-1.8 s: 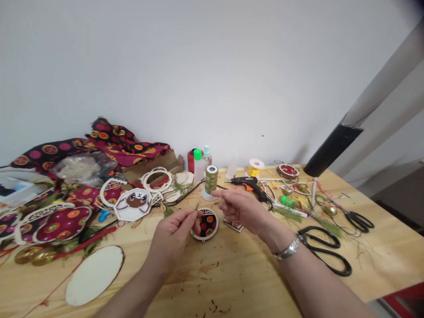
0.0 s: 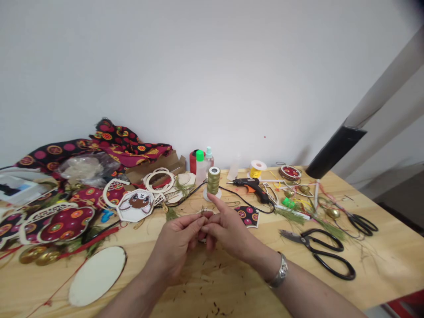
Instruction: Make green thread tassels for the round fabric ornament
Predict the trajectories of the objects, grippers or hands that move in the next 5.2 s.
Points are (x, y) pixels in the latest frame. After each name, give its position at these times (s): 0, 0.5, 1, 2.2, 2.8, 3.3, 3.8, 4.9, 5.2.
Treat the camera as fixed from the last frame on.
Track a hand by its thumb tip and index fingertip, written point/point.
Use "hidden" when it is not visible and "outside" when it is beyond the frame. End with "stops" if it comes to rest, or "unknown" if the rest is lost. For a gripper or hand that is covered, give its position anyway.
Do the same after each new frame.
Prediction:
left hand: (207, 217)/(212, 216) (205, 215)/(209, 213) (208, 218)/(213, 216) (199, 210)/(203, 213) (204, 214)/(208, 213) (203, 213)/(207, 211) (201, 212)/(203, 214) (211, 221)/(214, 225) (204, 215)/(209, 222)
right hand: (205, 229)/(206, 193) (206, 221)/(210, 192) (203, 228)/(209, 194) (209, 212)/(208, 217) (205, 220)/(207, 227) (204, 221)/(203, 231) (206, 213)/(204, 213) (207, 215)/(211, 221) (208, 212)/(213, 219)

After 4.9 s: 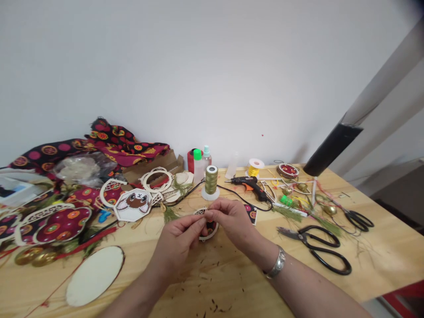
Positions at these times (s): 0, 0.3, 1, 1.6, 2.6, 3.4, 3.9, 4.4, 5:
green thread bundle: (204, 217) (202, 210) (205, 216) (201, 198) (195, 186) (183, 157) (189, 211) (194, 223) (205, 215)
left hand: (209, 219)/(212, 223) (202, 213)/(207, 220) (209, 219)/(213, 217) (197, 198)/(197, 199) (193, 175)/(190, 183) (142, 165)/(138, 170) (178, 215)/(175, 213) unknown
right hand: (204, 213)/(209, 219) (206, 210)/(211, 217) (206, 211)/(208, 219) (213, 194)/(206, 196) (197, 190)/(193, 194) (219, 130)/(219, 141) (243, 192)/(230, 191) (193, 227)/(179, 241) (228, 208)/(230, 215)

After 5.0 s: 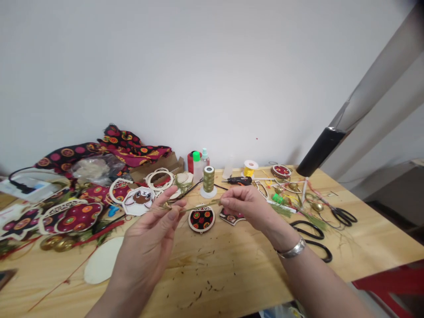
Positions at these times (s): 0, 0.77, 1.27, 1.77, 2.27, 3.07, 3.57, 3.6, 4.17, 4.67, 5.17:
green thread bundle: (201, 206) (207, 245) (196, 244) (198, 227) (191, 259) (193, 264) (193, 262) (193, 263) (189, 253) (187, 250) (190, 252)
left hand: (178, 206)/(178, 209) (169, 205)/(179, 197) (209, 213)/(214, 217) (207, 213)/(209, 219) (209, 218)/(211, 231) (205, 219)/(208, 230) (206, 219)/(208, 224) (205, 218)/(207, 224) (199, 211)/(199, 214) stops
right hand: (220, 201)/(223, 207) (209, 226)/(206, 238) (210, 215)/(207, 228) (212, 201)/(206, 200) (203, 231)/(195, 199) (208, 216)/(208, 224) (206, 214)/(205, 221) (207, 211)/(206, 217) (226, 186)/(227, 197) unknown

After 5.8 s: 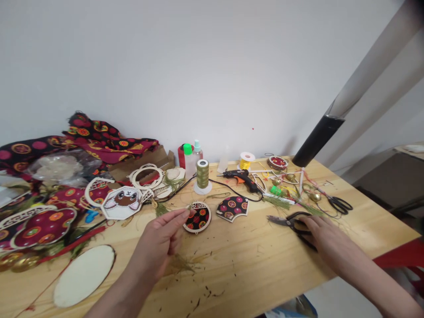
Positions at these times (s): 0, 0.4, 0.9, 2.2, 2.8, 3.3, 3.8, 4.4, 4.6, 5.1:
green thread bundle: (182, 261) (184, 262) (184, 265) (186, 263) (184, 261) (182, 253) (182, 254) (183, 255) (181, 252) (186, 247)
large black scissors: (297, 227) (297, 243) (230, 247) (221, 225) (222, 225) (272, 251) (293, 227) (286, 221) stops
left hand: (189, 211)/(191, 213) (189, 210)/(190, 214) (188, 212)/(191, 216) (193, 216)/(198, 221) (192, 215)/(196, 220) (178, 204)/(181, 205) (181, 205)/(185, 207) (181, 206)/(185, 207) (179, 206)/(184, 205) (196, 219)/(202, 216)
right hand: (306, 230)/(296, 219) (290, 251)/(287, 240) (231, 235)/(215, 271) (218, 223)/(216, 246) (218, 226)/(221, 246) (281, 257)/(280, 255) (301, 227)/(300, 231) (251, 214)/(251, 222) (220, 225)/(223, 231) (202, 221)/(207, 227)

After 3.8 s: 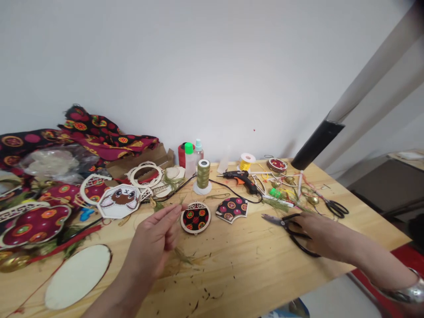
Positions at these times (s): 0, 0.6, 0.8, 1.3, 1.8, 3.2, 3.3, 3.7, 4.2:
green thread bundle: (182, 255) (183, 256) (181, 253) (187, 248) (182, 244) (190, 243) (190, 243) (186, 248) (186, 249)
left hand: (182, 205)/(185, 207) (182, 206)/(186, 207) (180, 206)/(185, 205) (197, 219)/(203, 217) (191, 211)/(193, 212) (198, 219)/(203, 227) (197, 218)/(201, 224) (187, 209)/(190, 213) (191, 211)/(193, 219)
right hand: (300, 229)/(299, 233) (251, 215)/(251, 223) (221, 226)/(224, 232) (203, 222)/(208, 227) (210, 226)/(212, 227) (202, 217)/(206, 223) (202, 212)/(207, 221) (196, 213)/(194, 204) (195, 209)/(197, 214)

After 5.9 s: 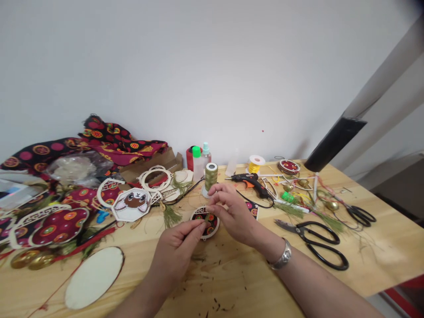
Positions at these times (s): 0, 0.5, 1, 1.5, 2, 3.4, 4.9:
green thread bundle: (198, 255) (195, 254) (197, 254) (199, 258) (201, 258) (191, 209) (173, 192)
left hand: (207, 227)/(212, 222) (201, 220)/(204, 222) (204, 223)/(207, 224) (201, 215)/(209, 215) (210, 223)/(211, 229) (198, 217)/(200, 217) (157, 198)/(159, 197)
right hand: (210, 204)/(211, 210) (204, 218)/(200, 218) (201, 218)/(205, 219) (206, 207)/(212, 213) (207, 207)/(211, 213) (198, 226)/(192, 242) (205, 207)/(206, 218)

